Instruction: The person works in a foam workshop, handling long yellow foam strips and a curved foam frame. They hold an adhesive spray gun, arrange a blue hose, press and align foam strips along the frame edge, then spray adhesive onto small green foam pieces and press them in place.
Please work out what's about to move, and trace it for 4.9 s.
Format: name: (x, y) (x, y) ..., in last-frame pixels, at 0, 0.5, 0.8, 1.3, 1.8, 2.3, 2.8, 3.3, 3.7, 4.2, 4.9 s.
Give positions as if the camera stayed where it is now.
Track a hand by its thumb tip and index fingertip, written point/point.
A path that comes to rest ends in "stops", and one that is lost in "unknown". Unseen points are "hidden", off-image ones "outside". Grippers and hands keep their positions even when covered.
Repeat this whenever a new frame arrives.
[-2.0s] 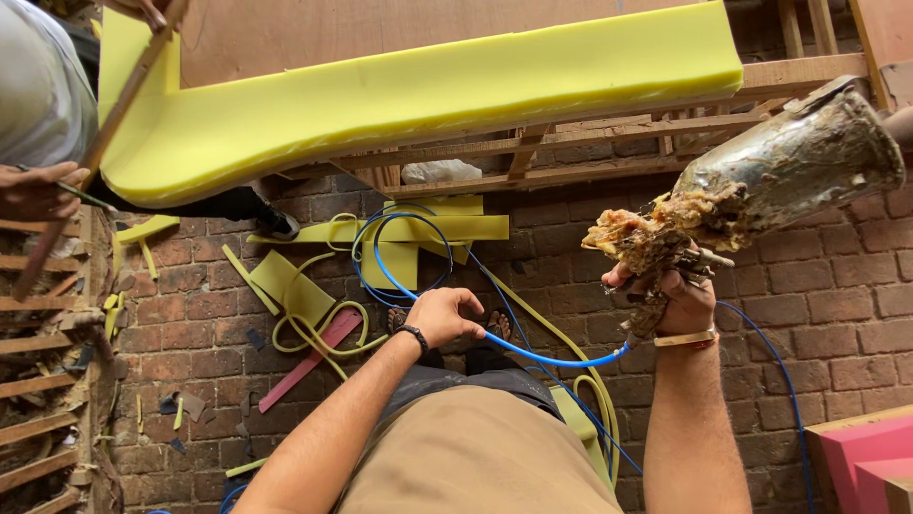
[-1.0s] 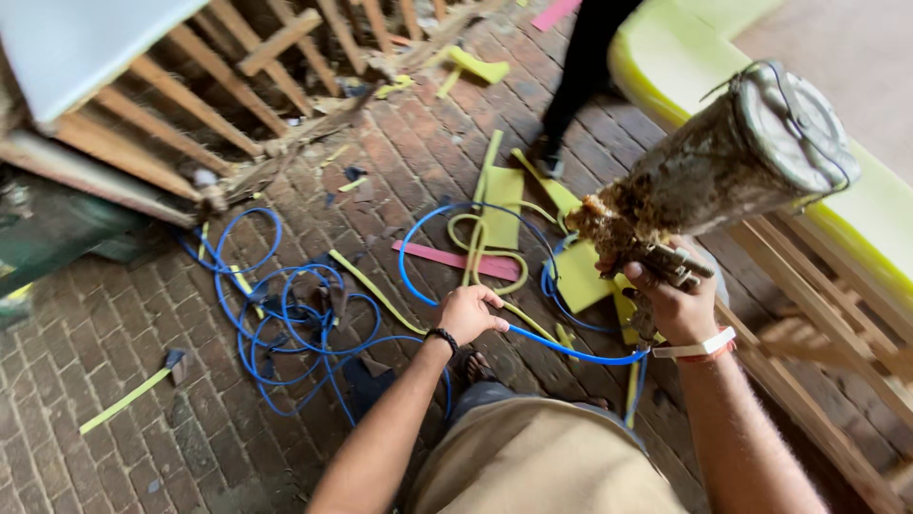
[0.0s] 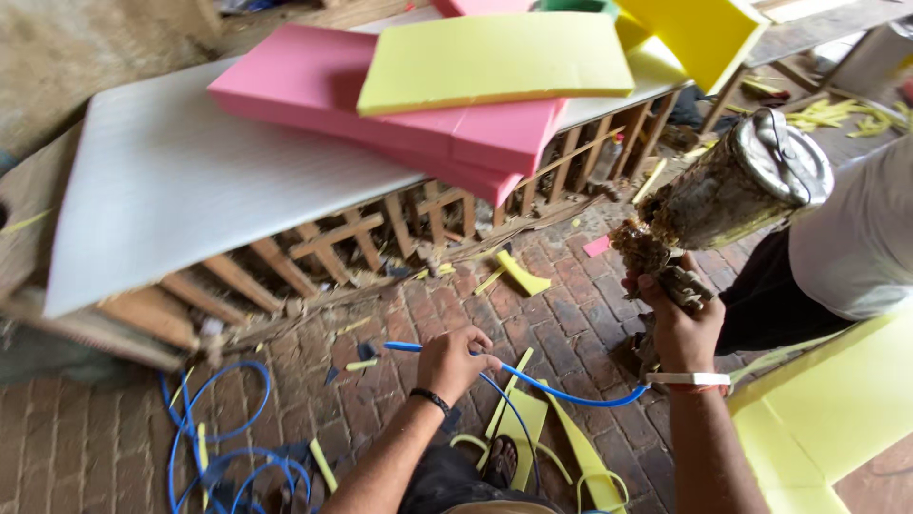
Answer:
glue-crusted metal spray gun: (706, 214) (844, 66) (898, 27) outside outside outside (675, 6) (673, 6) outside stops
blue air hose: (549, 390) (637, 257) (674, 221) (773, 111) (750, 74) (714, 82) (708, 107) (719, 108) (730, 96) stops
long arched yellow foam sheet: (692, 29) (692, 29) (692, 29) (692, 29) (692, 29) (552, 66) (534, 58) (538, 49) (545, 40) outside outside
left hand: (498, 362)/(485, 347) (611, 241)/(606, 223) (646, 207)/(642, 196) (747, 95)/(744, 98) (710, 43)/(700, 47) (641, 62)/(634, 66) (636, 73)/(627, 77) (636, 74)/(632, 74) (652, 58)/(646, 62) (657, 57)/(650, 61) (736, 40)/(729, 48)
right hand: (646, 277)/(653, 258) (769, 154)/(791, 133) (819, 116)/(834, 102) (863, 18)/(882, 2) (765, 8)/outside (686, 32)/(694, 20) (668, 46)/(673, 29) (667, 44)/(673, 27) (711, 38)/(721, 39) (783, 42)/(787, 51) outside

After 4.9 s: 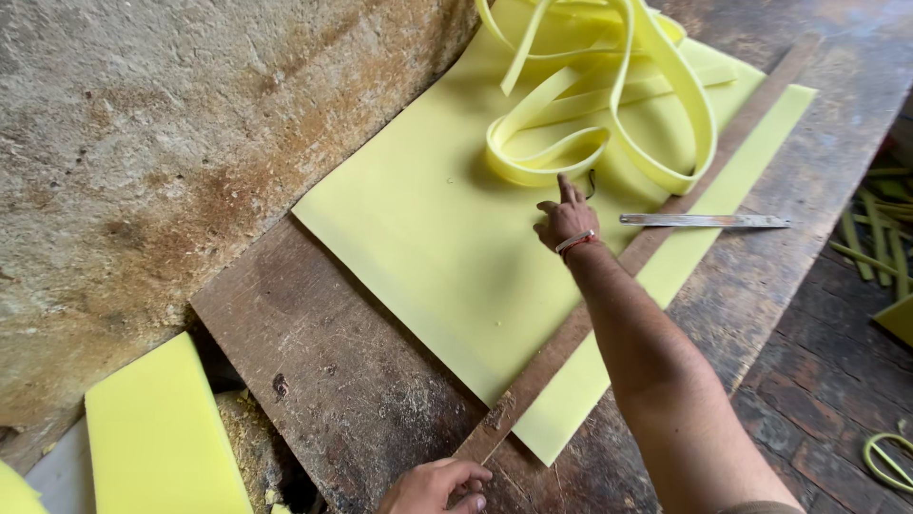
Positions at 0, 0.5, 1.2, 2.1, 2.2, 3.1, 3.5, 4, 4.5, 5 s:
long thin yellow foam strip: (542, 150) (520, 151) outside hidden hidden hidden hidden hidden hidden hidden
left hand: (477, 506)/(479, 483) (432, 450)/(420, 415) outside unknown
right hand: (531, 228)/(536, 203) (460, 246)/(458, 223) (363, 388)/(333, 391) unknown

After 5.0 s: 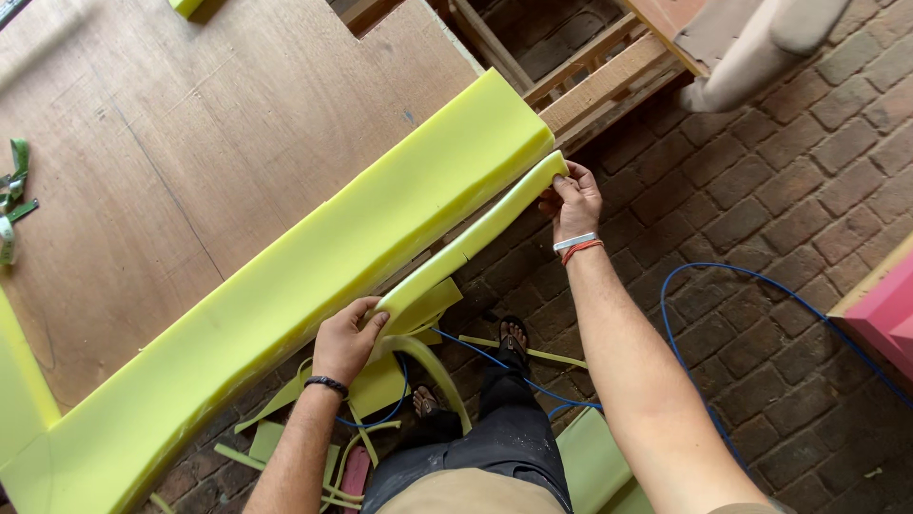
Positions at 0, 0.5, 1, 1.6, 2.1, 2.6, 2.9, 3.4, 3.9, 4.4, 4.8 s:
long thin yellow foam strip: (449, 257) (445, 245) (442, 244) (435, 246) (420, 249) (421, 252) (405, 257) (398, 265) (373, 285) (372, 286) (356, 305)
left hand: (385, 317)/(376, 304) (386, 304)/(376, 293) (386, 302)/(371, 292) (387, 295)/(370, 289) (388, 286)/(373, 280) (391, 299)/(368, 302) (379, 290)/(359, 295) (385, 301)/(361, 293) (351, 303)/(328, 307) (341, 358)/(330, 367) (329, 334)/(316, 343)
right hand: (555, 172)/(560, 163) (557, 160)/(553, 157) (554, 152)/(553, 154) (502, 183)/(512, 179) (475, 203)/(487, 204) (455, 215)/(466, 216) (428, 240)/(439, 237) (405, 257)/(412, 252) (390, 273)/(401, 270) (377, 289)/(380, 282) (362, 306)/(367, 303)

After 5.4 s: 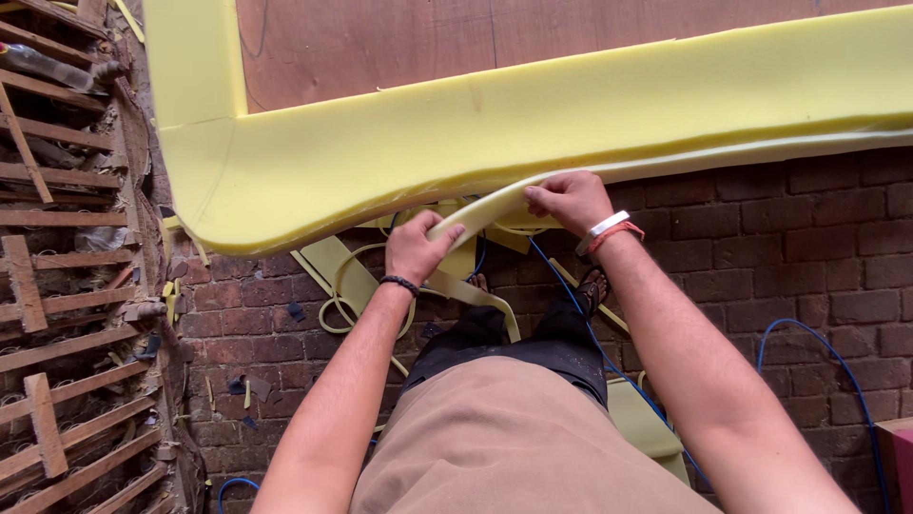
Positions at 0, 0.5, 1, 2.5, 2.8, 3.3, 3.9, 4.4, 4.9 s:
long thin yellow foam strip: (528, 188) (542, 177) (514, 181) (413, 198) (406, 204) (384, 225) (372, 238) stops
left hand: (463, 229)/(445, 227) (458, 200)/(428, 190) (412, 215)/(384, 211) (323, 254)/(292, 256) (310, 250)/(277, 250) (285, 273)/(256, 261) (273, 274)/(247, 257) (269, 264)/(241, 245) (253, 259)/(225, 240)
right hand: (529, 190)/(529, 196) (474, 202)/(479, 205) (432, 208)/(437, 207) (356, 236)/(356, 231) (348, 235)/(351, 236) (331, 254)/(335, 254) (300, 271)/(305, 264) (287, 272)/(295, 265) (286, 274)/(294, 267)

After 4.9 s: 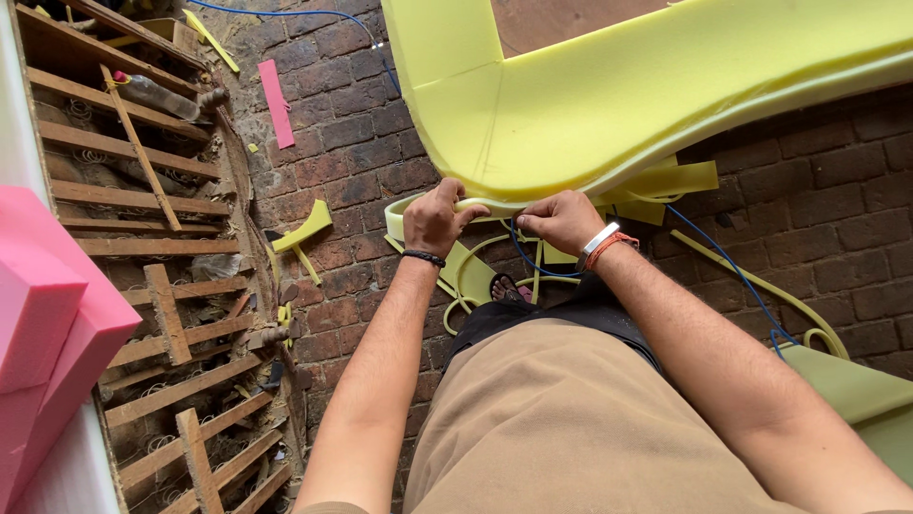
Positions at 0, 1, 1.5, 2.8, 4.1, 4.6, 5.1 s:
long thin yellow foam strip: (642, 157) (662, 146) (739, 123) outside outside outside outside
left hand: (490, 208)/(458, 191) (493, 244)/(470, 229) (505, 228)/(496, 216) (855, 100)/(845, 89) outside outside outside
right hand: (521, 222)/(522, 217) (557, 233)/(555, 234) (581, 225)/(576, 228) (854, 104)/(844, 117) outside outside outside

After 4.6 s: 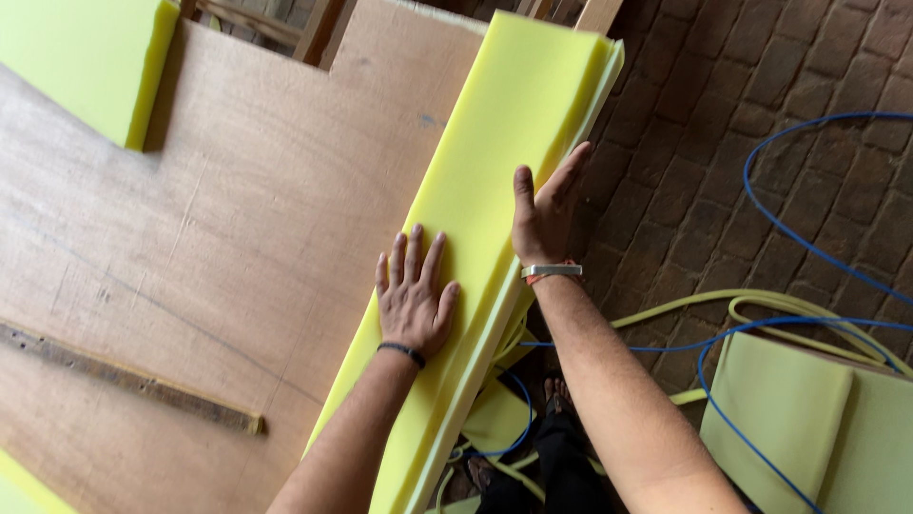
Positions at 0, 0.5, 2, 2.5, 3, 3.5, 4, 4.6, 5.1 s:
long thin yellow foam strip: (499, 321) (517, 257) (478, 311) (469, 298) (445, 338) (448, 341) (435, 381) (425, 424) (390, 379)
left hand: (454, 285)/(437, 235) (456, 275)/(437, 227) (416, 449)/(399, 431) (396, 501)/(343, 469) outside/(322, 511) outside/(329, 513) outside outside outside
right hand: (523, 173)/(585, 148) (441, 337)/(512, 290) (416, 443)/(402, 434) (411, 447)/(379, 435) (401, 506)/(400, 492) (414, 513)/(414, 507) outside outside outside

